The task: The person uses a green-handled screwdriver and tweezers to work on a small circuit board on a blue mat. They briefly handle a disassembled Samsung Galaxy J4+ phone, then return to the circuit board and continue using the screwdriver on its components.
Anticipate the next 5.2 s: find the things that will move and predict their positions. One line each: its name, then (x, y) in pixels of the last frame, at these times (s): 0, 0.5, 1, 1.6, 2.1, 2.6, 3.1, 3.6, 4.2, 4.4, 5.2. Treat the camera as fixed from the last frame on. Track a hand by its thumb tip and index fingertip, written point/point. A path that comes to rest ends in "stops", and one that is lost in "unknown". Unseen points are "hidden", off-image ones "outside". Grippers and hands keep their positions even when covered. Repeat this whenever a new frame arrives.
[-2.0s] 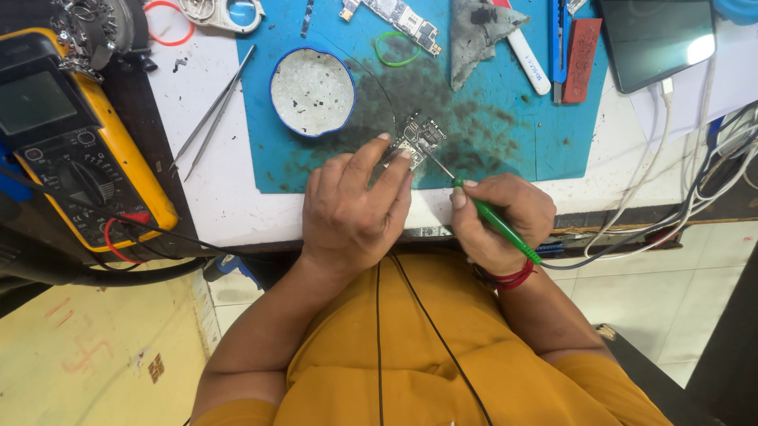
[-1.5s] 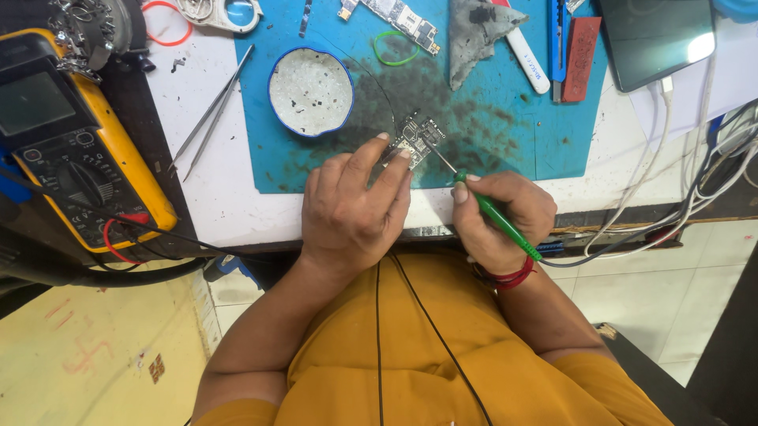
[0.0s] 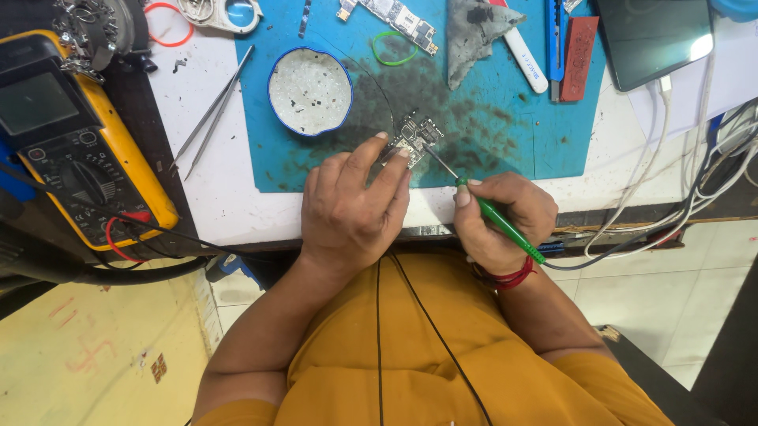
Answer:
green-handled screwdriver-like tool: (483, 205) (483, 207) (528, 201) (538, 219) (472, 203) (464, 202) stops
small dark circuit board with metal shield: (410, 142) (409, 142) (405, 165) (406, 157) stops
left hand: (401, 177)/(402, 152) (401, 174)/(402, 151) (411, 191)/(382, 125) (419, 192)/(382, 125) (421, 186)/(383, 127) stops
right hand: (464, 187)/(479, 187) (466, 189)/(480, 190) (504, 175)/(514, 172) (512, 190)/(518, 194) (452, 187)/(467, 184) (446, 186)/(461, 186) stops

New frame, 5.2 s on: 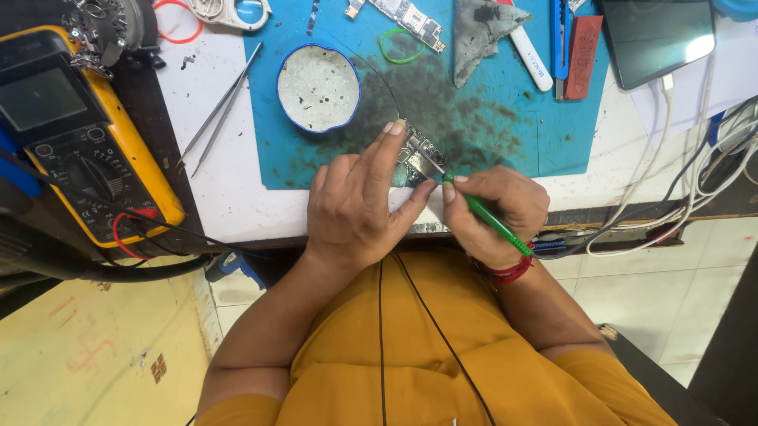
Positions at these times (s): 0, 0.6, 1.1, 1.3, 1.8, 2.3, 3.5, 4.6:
green-handled screwdriver-like tool: (470, 200) (498, 184) (527, 191) (522, 189) (506, 189) (478, 202) (470, 200) (467, 201)
left hand: (427, 182)/(396, 126) (425, 180)/(394, 125) (428, 182)/(392, 125) (432, 186)/(388, 125) (410, 179)/(392, 125) (413, 178)/(388, 128) stops
right hand: (452, 186)/(463, 183) (481, 162)/(492, 157) (505, 177)/(503, 165) (501, 174)/(504, 163) (487, 175)/(497, 165) (458, 187)/(475, 182) (447, 185)/(463, 182) (447, 186)/(459, 183)

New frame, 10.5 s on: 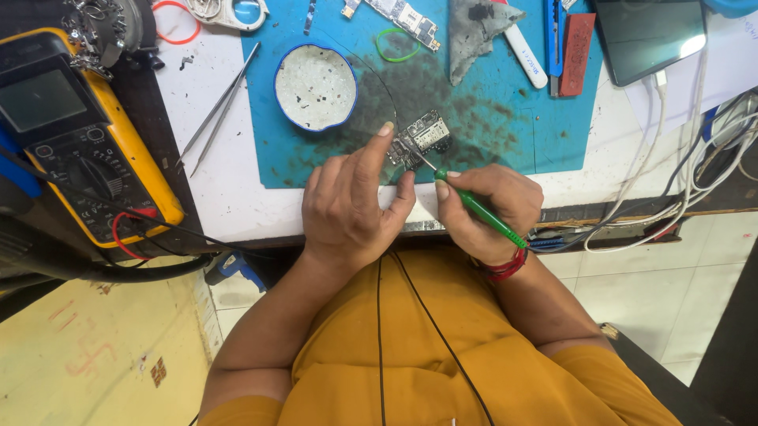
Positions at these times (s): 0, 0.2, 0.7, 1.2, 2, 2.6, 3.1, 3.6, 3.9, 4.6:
green-handled screwdriver-like tool: (464, 196) (462, 197) (466, 198) (467, 198) (466, 198) (470, 198) (530, 167) (546, 163) (560, 154) (512, 181)
right hand: (442, 182)/(454, 178) (440, 185)/(453, 179) (444, 181)/(455, 178) (447, 183)/(459, 180) (444, 181)/(458, 180) (448, 183)/(462, 179) (513, 150)/(523, 144) (526, 150)/(527, 138) (560, 126)/(539, 148) (502, 167)/(510, 159)

